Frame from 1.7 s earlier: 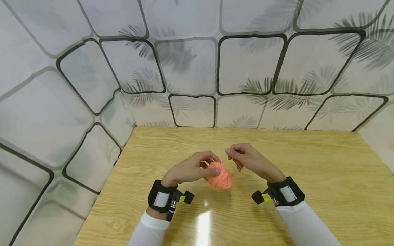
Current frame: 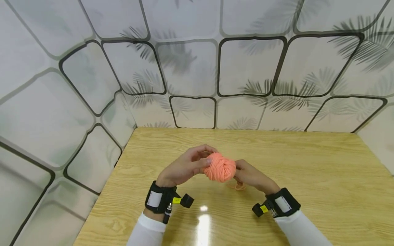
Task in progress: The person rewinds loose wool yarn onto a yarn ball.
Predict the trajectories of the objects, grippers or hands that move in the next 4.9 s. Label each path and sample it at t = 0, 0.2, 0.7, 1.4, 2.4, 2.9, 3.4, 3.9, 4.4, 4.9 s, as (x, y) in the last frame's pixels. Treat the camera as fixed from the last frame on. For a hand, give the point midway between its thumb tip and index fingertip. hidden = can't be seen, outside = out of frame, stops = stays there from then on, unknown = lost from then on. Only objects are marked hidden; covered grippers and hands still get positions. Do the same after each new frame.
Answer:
coral pink yarn ball: (220, 168) (221, 180) (218, 167) (213, 145) (223, 174) (214, 152) (211, 143) (220, 170) (220, 166) (218, 164)
left hand: (215, 158) (219, 171) (216, 159) (207, 139) (221, 165) (210, 144) (205, 138) (216, 160) stops
right hand: (227, 172) (230, 162) (228, 153) (217, 181) (231, 154) (223, 157) (217, 176) (224, 168) (223, 157) (226, 156)

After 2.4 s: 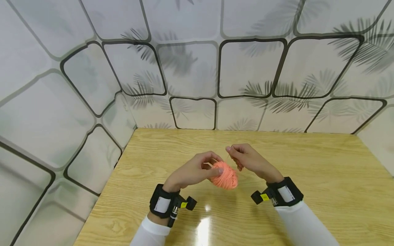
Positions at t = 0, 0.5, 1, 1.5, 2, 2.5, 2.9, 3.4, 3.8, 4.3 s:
coral pink yarn ball: (223, 176) (214, 153) (212, 144) (220, 171) (220, 168) (218, 165) (216, 155) (216, 151) (219, 151) (221, 154)
left hand: (222, 166) (210, 145) (205, 139) (216, 161) (217, 160) (216, 158) (212, 149) (210, 145) (211, 144) (217, 146)
right hand: (231, 155) (224, 158) (218, 177) (225, 169) (223, 158) (226, 157) (224, 155) (223, 157) (224, 147) (226, 149)

